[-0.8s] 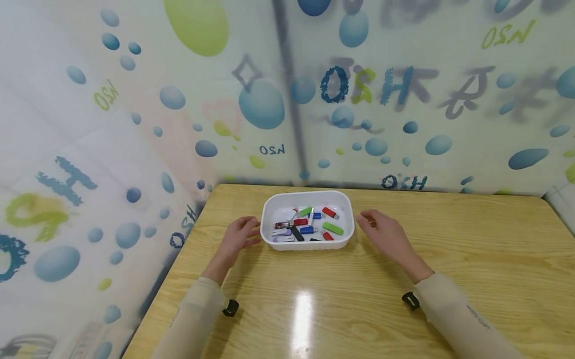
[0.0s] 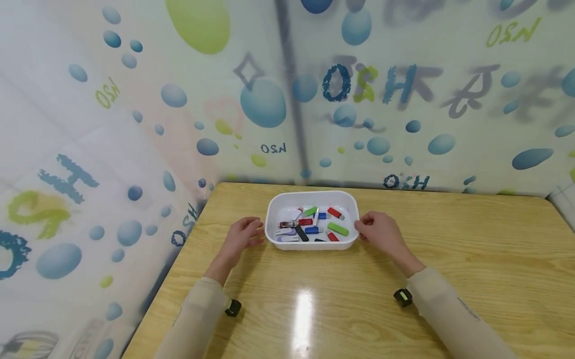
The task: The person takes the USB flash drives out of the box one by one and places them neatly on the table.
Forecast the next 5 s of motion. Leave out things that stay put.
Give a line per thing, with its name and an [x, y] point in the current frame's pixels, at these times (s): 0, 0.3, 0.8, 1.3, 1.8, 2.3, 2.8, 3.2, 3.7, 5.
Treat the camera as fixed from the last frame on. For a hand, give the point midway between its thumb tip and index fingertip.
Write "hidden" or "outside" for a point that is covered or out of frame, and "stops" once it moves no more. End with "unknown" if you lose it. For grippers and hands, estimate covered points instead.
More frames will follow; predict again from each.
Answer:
white plastic tray: [313, 219] [323, 222] [343, 228] [360, 232] [373, 234] stops
white USB flash drive: [316, 216] [316, 216] [316, 216] [316, 216] [316, 216] [316, 216] [351, 225] [375, 232] [381, 228] [454, 252]
left hand: [254, 220] [262, 219] [282, 223] [298, 222] [316, 224] stops
right hand: [353, 225] [365, 230] [387, 237] [408, 242] [421, 245] [394, 225] [371, 231] [369, 234] [373, 226] [450, 251]

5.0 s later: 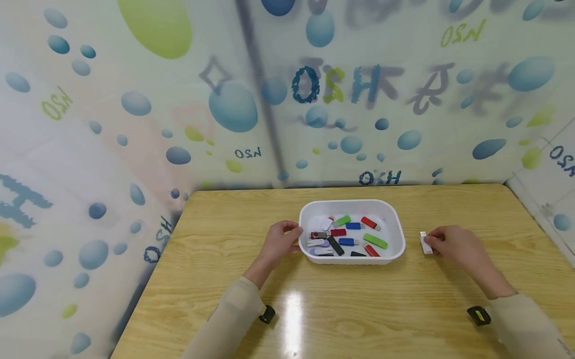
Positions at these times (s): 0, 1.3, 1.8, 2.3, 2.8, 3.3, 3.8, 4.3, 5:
red USB flash drive: [371, 250] [371, 250] [371, 250] [371, 250] [371, 250] [369, 251] [369, 246] [368, 235] [385, 224]
right hand: [423, 242] [430, 255] [418, 228] [374, 235] [362, 247] [364, 252] [365, 252] [364, 242] [380, 230]

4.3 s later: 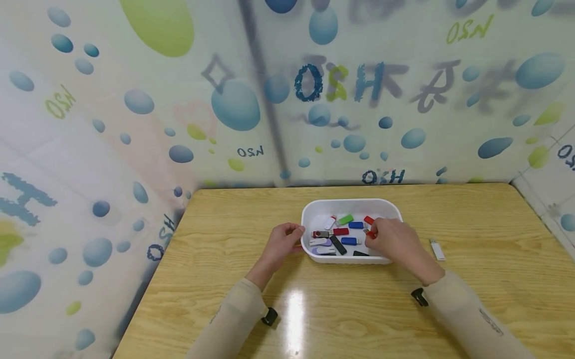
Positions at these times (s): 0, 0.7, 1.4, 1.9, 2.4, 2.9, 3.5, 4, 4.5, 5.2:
red USB flash drive: [371, 234] [388, 224] [444, 225] [452, 249] stops
right hand: [367, 242] [383, 230] [437, 230] [446, 249] [445, 255] [444, 255] [451, 237] [431, 227] [399, 225] [361, 230]

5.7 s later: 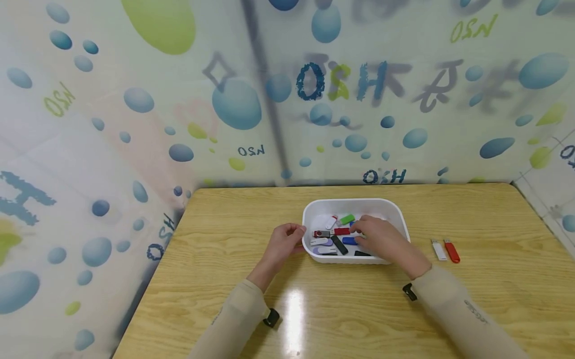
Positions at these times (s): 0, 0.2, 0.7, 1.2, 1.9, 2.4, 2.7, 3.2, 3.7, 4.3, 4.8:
blue USB flash drive: [349, 240] [349, 240] [352, 242] [353, 239] [355, 235] [360, 230] [371, 227] [398, 215] [434, 214] [463, 228] [469, 244]
right hand: [348, 238] [343, 241] [346, 244] [346, 238] [351, 238] [355, 235] [363, 230] [390, 220] [425, 219] [458, 232] [463, 246]

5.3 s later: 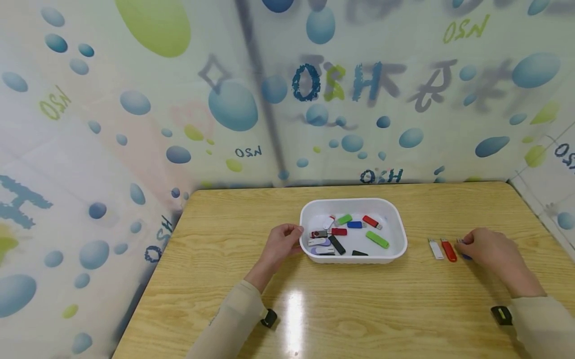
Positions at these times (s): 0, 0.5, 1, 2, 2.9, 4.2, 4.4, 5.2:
green USB flash drive: [377, 239] [377, 239] [377, 239] [377, 239] hidden [369, 236] [368, 236] [370, 229]
right hand: [460, 251] [460, 251] [461, 245] [398, 221] [363, 229] [368, 239] [369, 239] [365, 232]

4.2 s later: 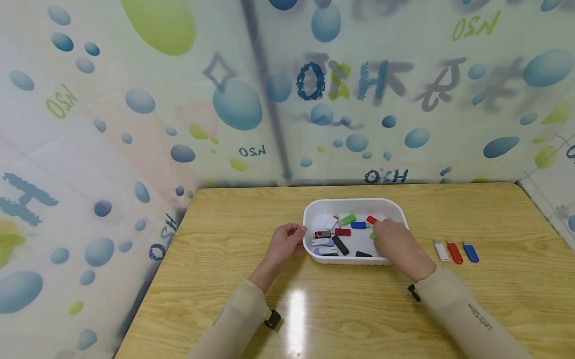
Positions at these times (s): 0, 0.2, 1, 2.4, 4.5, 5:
green USB flash drive: [373, 236] [373, 236] [374, 229] [459, 216] [483, 247] [482, 245]
right hand: [373, 240] [373, 240] [369, 233] [454, 221] [483, 254] [484, 254]

